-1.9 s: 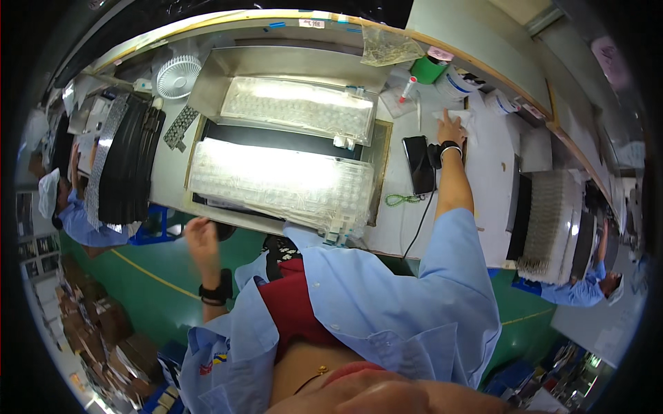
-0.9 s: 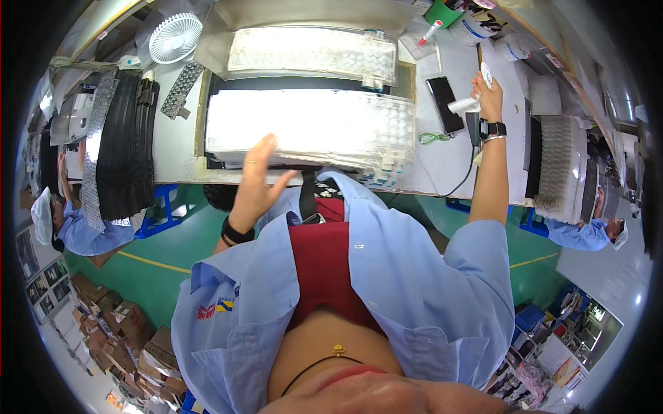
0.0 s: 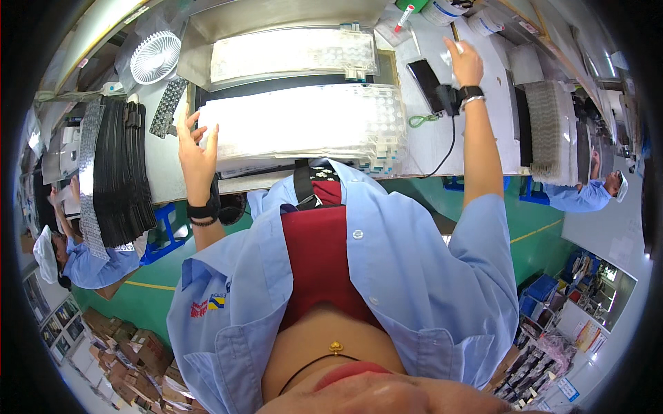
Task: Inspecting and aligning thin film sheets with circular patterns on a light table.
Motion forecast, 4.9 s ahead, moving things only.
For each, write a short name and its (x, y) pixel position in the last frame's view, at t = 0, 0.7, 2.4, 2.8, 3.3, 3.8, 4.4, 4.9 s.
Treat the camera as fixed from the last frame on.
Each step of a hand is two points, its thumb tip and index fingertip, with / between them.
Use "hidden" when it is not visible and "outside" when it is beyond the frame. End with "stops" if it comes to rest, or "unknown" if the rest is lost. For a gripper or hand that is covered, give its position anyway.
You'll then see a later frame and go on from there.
clear film sheet with circles: (302, 122) (304, 123) (325, 112) (321, 108) (315, 105) (314, 99) (316, 107) (306, 95)
left hand: (215, 127)/(189, 106) (209, 131)/(196, 123) (209, 120)/(200, 122) (209, 118)/(200, 124) (194, 119)/(186, 124) (178, 118)/(173, 122) (185, 121)/(180, 121) (204, 105)/(204, 99)
right hand: (446, 40)/(456, 49) (410, 119)/(408, 113) (469, 110)/(472, 104) (468, 112)/(470, 109) (466, 107)/(468, 105) (456, 103)/(460, 101) (440, 103)/(440, 101) (411, 101)/(411, 92)

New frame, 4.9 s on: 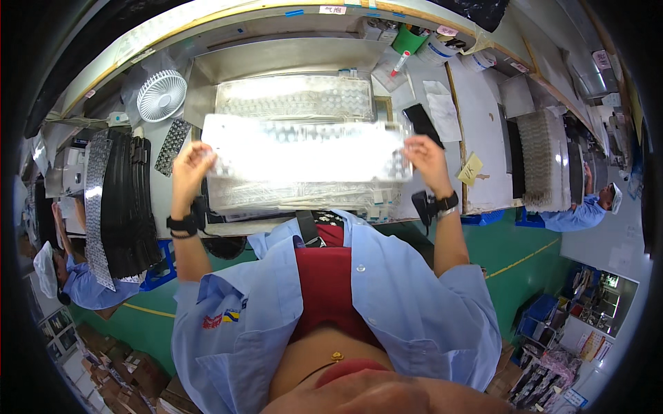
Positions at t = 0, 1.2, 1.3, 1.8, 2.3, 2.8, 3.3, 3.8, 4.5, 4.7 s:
clear film sheet with circles: (307, 149) (293, 101) stops
clear film sheet with circles: (306, 193) (306, 193) (306, 193) (306, 193) (302, 175) (304, 171) (305, 174) (281, 156) (298, 140) (305, 140)
left hand: (209, 153)/(209, 147) (266, 191)/(279, 169) (309, 247)/(325, 227) (229, 164)/(220, 142) (206, 180)/(202, 171) (257, 191)/(238, 171) (211, 175)/(206, 175) (161, 163)/(158, 164) (178, 160)/(177, 156) (187, 160)/(185, 153)
right hand: (405, 151)/(405, 142) (413, 114)/(411, 108) (417, 120)/(414, 114) (404, 169)/(404, 159) (402, 167)/(402, 161) (399, 170)/(400, 162) (399, 174)/(398, 165) (399, 160)/(400, 140) (438, 133)/(439, 117) (445, 129)/(447, 117)

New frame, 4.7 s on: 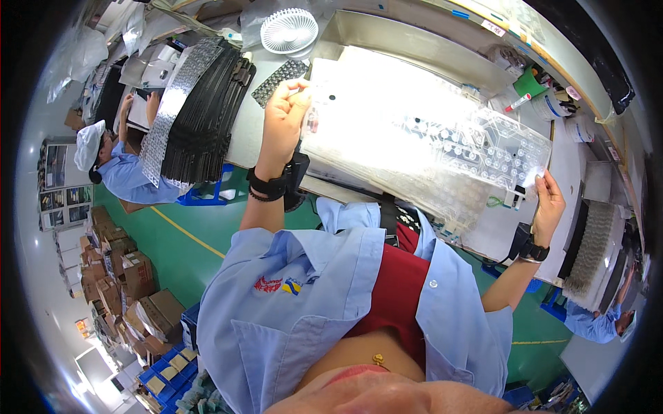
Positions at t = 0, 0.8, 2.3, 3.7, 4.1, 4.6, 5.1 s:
clear film sheet with circles: (427, 129) (438, 152) (434, 149) (417, 94) stops
left hand: (309, 93)/(309, 86) (337, 105)/(331, 105) (294, 93)/(291, 91) (348, 64)/(349, 64) (347, 72)/(350, 55) (355, 73)/(351, 56) (321, 107)/(314, 90)
right hand: (539, 180)/(543, 169) (547, 206)/(549, 200) (529, 198)/(533, 194) (476, 129)/(476, 133) (509, 155)/(508, 155) (470, 135)/(473, 135) (500, 189)/(501, 185)

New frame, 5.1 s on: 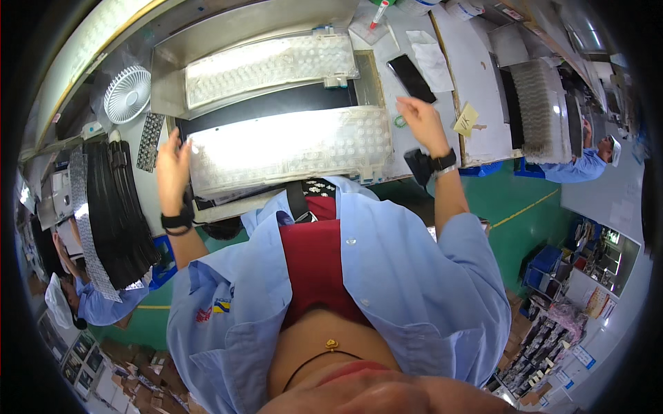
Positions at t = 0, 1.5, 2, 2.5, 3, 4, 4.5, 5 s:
clear film sheet with circles: (290, 147) (292, 117) (302, 132) (294, 134) (290, 135) (287, 141) (267, 69) (271, 64)
left hand: (189, 143)/(176, 131) (176, 166)/(171, 152) (193, 166)/(191, 173) (190, 159)/(188, 162) (176, 162)/(171, 164) (184, 156)/(186, 148) (187, 84)/(182, 77) (197, 87)/(188, 80)
right hand: (400, 107)/(401, 102) (436, 90)/(431, 88) (450, 105)/(449, 103) (435, 113)/(432, 107) (441, 112)/(439, 107) (392, 126)/(391, 122) (362, 61)/(369, 64) (345, 63)/(349, 50)

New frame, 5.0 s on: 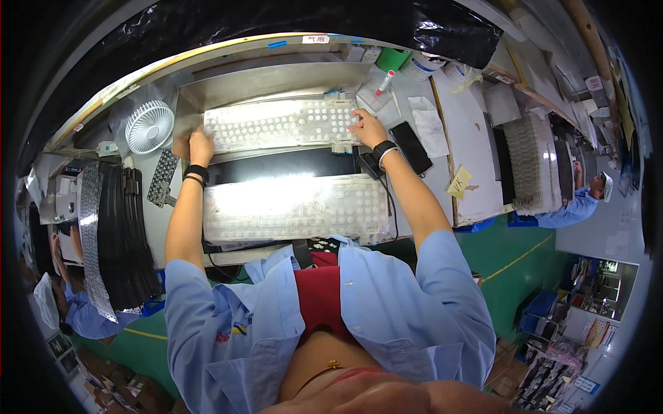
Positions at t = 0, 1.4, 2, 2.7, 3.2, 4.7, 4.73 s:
clear film sheet with circles: (296, 208) (296, 207) (270, 199) (290, 183) (320, 166) (316, 185) (314, 184)
left hand: (211, 135)/(203, 125) (207, 207)/(197, 197) (158, 206)/(154, 196) (171, 212)/(176, 201) (209, 204)/(209, 180) (196, 191)/(192, 192) (195, 191)/(191, 192)
right hand: (350, 128)/(354, 115) (387, 210)/(394, 193) (383, 200)/(380, 183) (423, 160)/(419, 145) (442, 157)/(440, 144) (445, 179)/(445, 176) (444, 179)/(445, 176)

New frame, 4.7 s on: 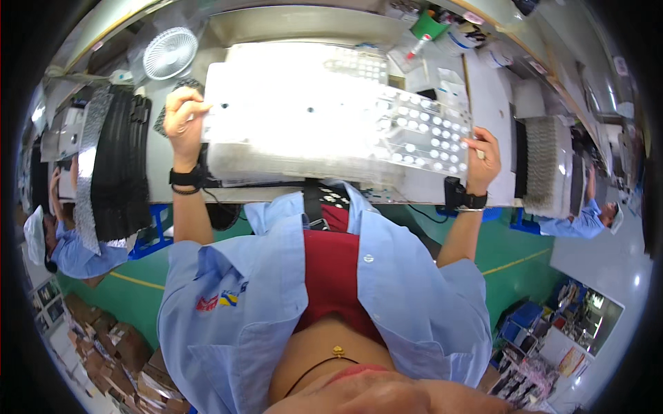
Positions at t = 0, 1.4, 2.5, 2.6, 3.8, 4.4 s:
clear film sheet with circles: (336, 116) (315, 66) stops
clear film sheet with circles: hidden (309, 148) (309, 148) (309, 148) (338, 116) (338, 130)
left hand: (208, 107)/(204, 105) (235, 52)/(227, 52) (207, 118)/(199, 107) (211, 128)/(201, 118) (225, 125)/(221, 112) (228, 122)/(218, 132)
right hand: (467, 143)/(468, 139) (386, 78)/(387, 81) (417, 134)/(420, 131) (416, 143)/(420, 140) (457, 130)/(459, 122) (475, 143)/(476, 141)

